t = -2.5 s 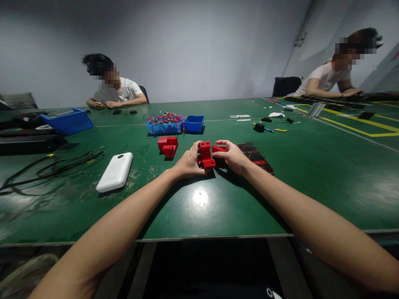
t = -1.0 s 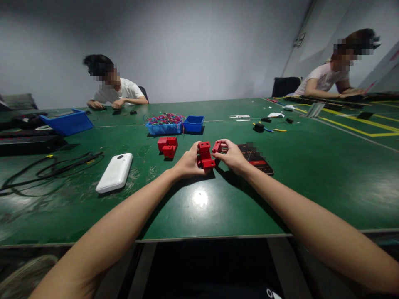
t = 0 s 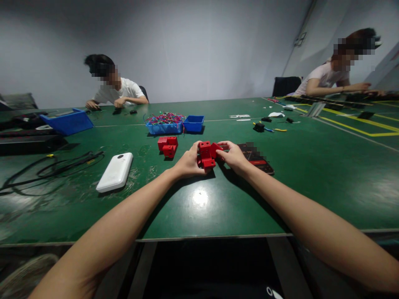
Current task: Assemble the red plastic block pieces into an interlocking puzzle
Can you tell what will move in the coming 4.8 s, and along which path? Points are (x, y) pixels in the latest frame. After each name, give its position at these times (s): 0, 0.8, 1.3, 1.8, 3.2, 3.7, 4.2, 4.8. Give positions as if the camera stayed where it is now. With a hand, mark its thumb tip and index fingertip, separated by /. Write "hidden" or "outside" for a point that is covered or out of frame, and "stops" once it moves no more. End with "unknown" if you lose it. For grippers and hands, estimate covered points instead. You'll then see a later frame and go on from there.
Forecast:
right hand: (216, 151)/(216, 145) (221, 159)/(218, 153) (221, 157)/(216, 153) (214, 157)/(219, 149) (219, 148)/(218, 144) (220, 151)/(218, 142) (219, 143)/(218, 145) (217, 155)/(219, 146)

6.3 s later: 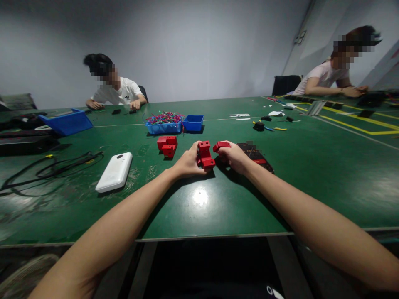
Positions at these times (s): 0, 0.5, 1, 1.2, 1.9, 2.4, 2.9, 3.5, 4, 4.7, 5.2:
small red puzzle piece: (221, 146) (220, 148) (220, 148) (220, 148) (216, 148) stops
right hand: (217, 152)/(217, 147) (209, 149)/(216, 146) (213, 152)/(218, 142) (216, 153)/(218, 140) (216, 157)/(213, 143) (216, 157)/(211, 143) (215, 158)/(210, 143) (215, 156)/(212, 142) (216, 157)/(211, 142) (213, 145)/(213, 141) (207, 158)/(207, 140)

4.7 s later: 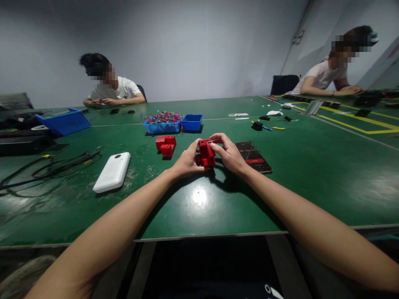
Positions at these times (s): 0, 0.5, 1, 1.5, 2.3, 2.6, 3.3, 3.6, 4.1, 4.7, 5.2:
flat-sided red puzzle piece: hidden (198, 160) (197, 159) (191, 154) (198, 151) stops
left hand: (210, 169)/(206, 142) (208, 167)/(206, 136) (205, 167)/(199, 147) (198, 159)/(189, 154) (197, 159)/(201, 143) (203, 167)/(205, 142) (212, 168)/(206, 137) (213, 167)/(205, 138) (212, 166)/(204, 138) stops
right hand: (211, 145)/(211, 140) (205, 157)/(205, 139) (206, 157)/(206, 139) (206, 155)/(207, 139) (205, 156)/(205, 139) (205, 156)/(205, 139) (208, 147)/(204, 138) (214, 148)/(210, 142) (213, 158)/(212, 145) (216, 143)/(220, 139) (220, 138)/(219, 142)

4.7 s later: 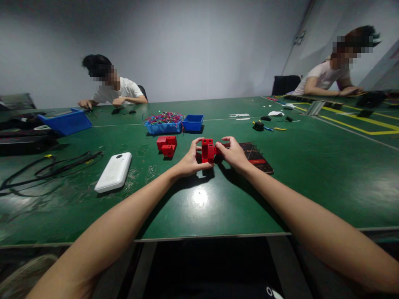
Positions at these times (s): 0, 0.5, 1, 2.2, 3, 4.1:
right hand: (217, 143)/(221, 140) (221, 138)/(220, 143) (223, 142)/(220, 140) (224, 152)/(221, 144) (219, 152)/(221, 144) (217, 148)/(218, 144)

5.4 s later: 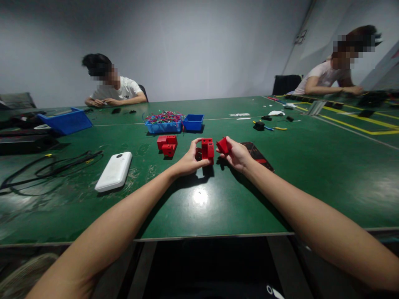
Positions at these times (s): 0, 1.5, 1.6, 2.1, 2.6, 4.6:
small red puzzle piece: (223, 146) (224, 143) (224, 143) (222, 145) (222, 146) (213, 142)
left hand: (212, 162)/(205, 139) (212, 162)/(204, 140) (212, 163)/(205, 140) (212, 163)/(204, 140) (212, 162)/(205, 140) (209, 153)/(198, 142)
right hand: (226, 138)/(223, 141) (213, 141)/(218, 144) (214, 142)/(219, 144) (218, 152)/(214, 142) (217, 153)/(215, 143) (206, 152)/(211, 136)

